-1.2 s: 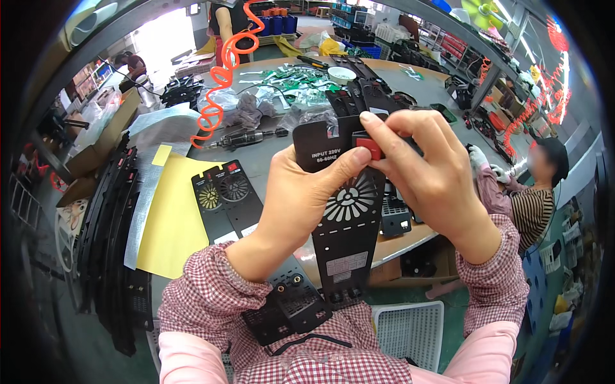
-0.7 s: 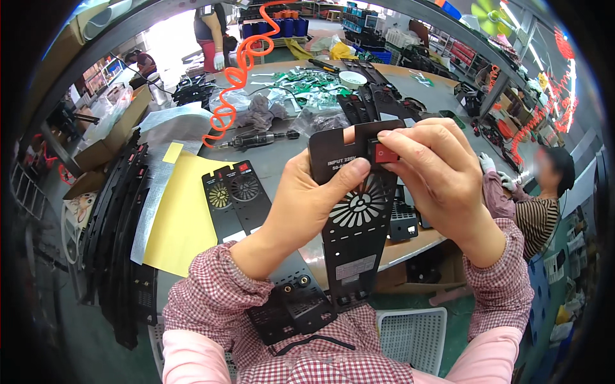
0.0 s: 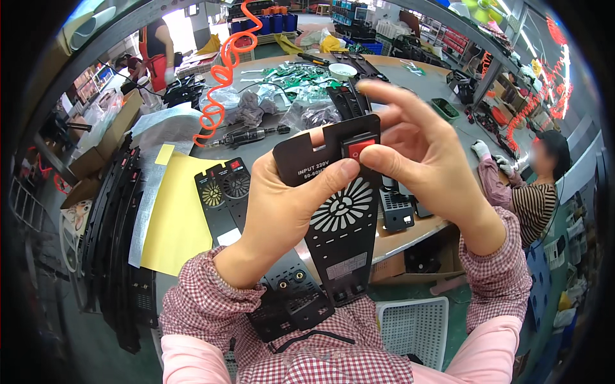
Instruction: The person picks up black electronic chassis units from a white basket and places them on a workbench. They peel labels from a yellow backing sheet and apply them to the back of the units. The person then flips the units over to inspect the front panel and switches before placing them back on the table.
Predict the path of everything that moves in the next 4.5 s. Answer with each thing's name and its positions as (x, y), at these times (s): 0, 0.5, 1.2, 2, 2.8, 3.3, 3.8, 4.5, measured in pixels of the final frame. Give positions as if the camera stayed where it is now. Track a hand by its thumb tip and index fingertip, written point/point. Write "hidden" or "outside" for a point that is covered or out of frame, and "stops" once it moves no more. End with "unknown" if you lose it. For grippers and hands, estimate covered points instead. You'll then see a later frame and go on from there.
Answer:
black chassis panel with fan vent: (343, 232) (346, 245) (328, 207) (258, 224) (273, 217) (307, 183) (414, 104) (411, 112)
black chassis panel with fan vent: (243, 215) (243, 215) (243, 215) (281, 265) (320, 265) (379, 195) (405, 151) (404, 129)
black chassis panel with fan vent: (229, 237) (229, 237) (229, 237) (230, 236) (258, 217) hidden hidden hidden
red rocker switch: (360, 149) (345, 159) (289, 93) (237, 147) (284, 137) hidden hidden hidden
left hand: (355, 164)/(352, 136) (345, 171)/(340, 164) (218, 265)/(204, 249) (236, 247)/(238, 242) (259, 243)/(261, 235) (309, 201)/(298, 179) (414, 111)/(400, 101) (407, 138)/(397, 118)
right hand: (367, 151)/(364, 102) (351, 164)/(348, 137) (330, 198)/(331, 179) (263, 213)/(271, 204) (278, 210)/(282, 197) (342, 250)/(362, 210) (440, 164)/(444, 154) (428, 153)/(432, 147)

